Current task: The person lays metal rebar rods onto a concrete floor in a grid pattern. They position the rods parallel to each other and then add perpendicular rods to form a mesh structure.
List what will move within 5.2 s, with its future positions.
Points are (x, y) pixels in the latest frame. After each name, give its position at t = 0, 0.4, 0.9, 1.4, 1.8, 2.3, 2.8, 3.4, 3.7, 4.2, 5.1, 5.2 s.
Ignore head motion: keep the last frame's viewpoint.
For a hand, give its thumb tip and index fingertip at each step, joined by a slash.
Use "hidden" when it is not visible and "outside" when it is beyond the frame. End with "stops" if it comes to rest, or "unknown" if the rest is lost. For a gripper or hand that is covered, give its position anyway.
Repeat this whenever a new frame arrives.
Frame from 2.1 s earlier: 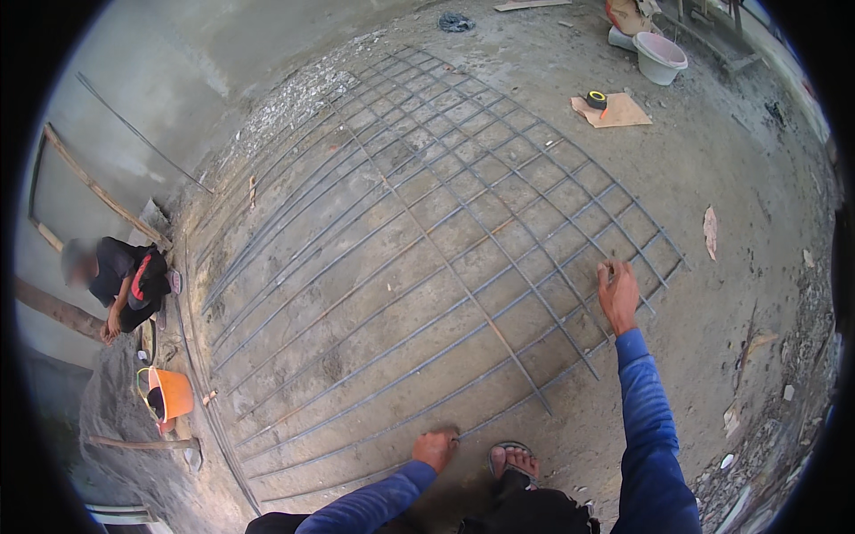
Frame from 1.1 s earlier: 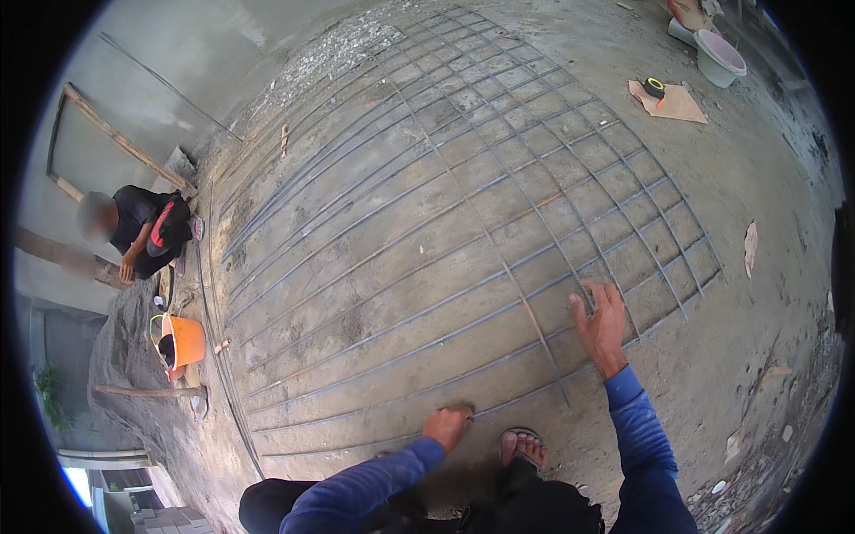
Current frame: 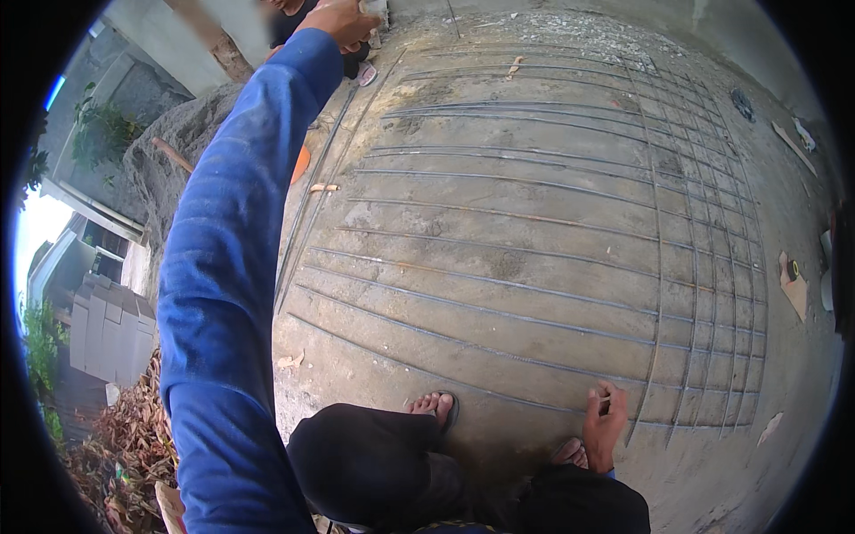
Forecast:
gray rebar rod: (452, 16) (452, 16) (452, 16) (452, 16) (452, 16) (452, 16) (452, 16) (416, 190) (469, 222) (533, 204) (448, 202) (448, 201)
rusty rebar rod: hidden hidden hidden hidden hidden outside outside (420, 184) (480, 214) (562, 200) (633, 224) (633, 224)
left hand: (376, 23)/(371, 2) (376, 154)/(374, 126) (379, 229)/(379, 223) (361, 183)/(366, 184) (332, 183)/(340, 184) (377, 132)/(417, 138) (407, 133)/(454, 146) (408, 170)/(431, 175) (461, 197)/(475, 209) (527, 194)/(538, 207) (452, 203)/(462, 217) (450, 203)/(459, 218)
right hand: (596, 396)/(602, 387) (591, 389)/(598, 378) (581, 401)/(587, 393) (572, 378)/(579, 371) (573, 364)/(582, 353) unknown

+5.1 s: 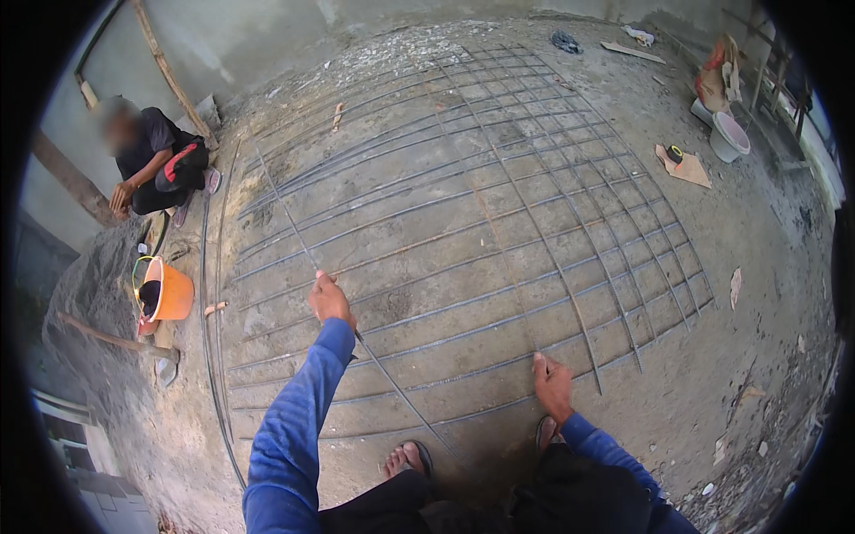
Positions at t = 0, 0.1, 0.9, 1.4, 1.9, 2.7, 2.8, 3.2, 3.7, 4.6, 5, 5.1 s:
gray rebar rod: (318, 272) (318, 272) (338, 269) (332, 272) (344, 265) (334, 267) (332, 270) (345, 273) (439, 251) (464, 230) (481, 241) (475, 258)
rusty rebar rod: (482, 210) (483, 209) (491, 224) (504, 265) (520, 268) (517, 239) stops
gray rebar rod with rust patch: (536, 227) (536, 227) (536, 227) (536, 227) (536, 227) (575, 266) (562, 259) (540, 226) stops
left hand: (319, 273)/(336, 281) (318, 274)/(333, 282) (335, 270)/(349, 280) (335, 264)/(348, 273) (349, 260)/(362, 268) (343, 256)/(354, 266) (342, 258)/(355, 269) (346, 269)/(358, 281) (433, 252)/(439, 265) (463, 231)/(471, 239) (457, 245)/(451, 250) (444, 255)/(436, 257)
right hand: (540, 357)/(540, 372) (538, 358)/(538, 372) (534, 352)/(540, 348) (536, 356)/(536, 347) (550, 352)/(550, 340) (596, 389)/(602, 386) (593, 389)/(597, 388) (596, 388)/(598, 389) (522, 425)/(523, 416) (511, 393)/(511, 398) (513, 392)/(518, 388) (512, 394)/(518, 384)

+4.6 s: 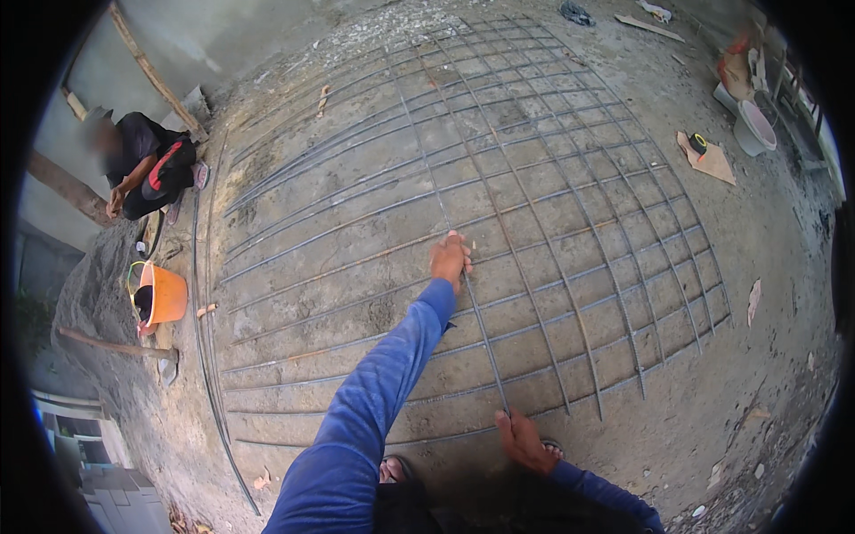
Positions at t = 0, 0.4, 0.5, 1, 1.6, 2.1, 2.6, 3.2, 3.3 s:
gray rebar rod: (452, 236) (468, 253) (462, 271) (480, 309) (483, 283) (463, 235) stops
left hand: (454, 232)/(465, 240) (448, 249)/(443, 251) (432, 260)/(427, 260) (359, 290)/(354, 285) (370, 410)/(375, 409) (420, 479)/(404, 458) (401, 470)/(382, 452) (395, 467)/(378, 452) (393, 467)/(376, 452)
right hand: (499, 417)/(501, 420) (503, 415)/(510, 409) (502, 414)/(511, 403) (505, 396)/(519, 395) (513, 394)/(523, 386) (515, 470)/(538, 451) (509, 473)/(527, 471) (505, 471)/(532, 455) (505, 471)/(532, 455)

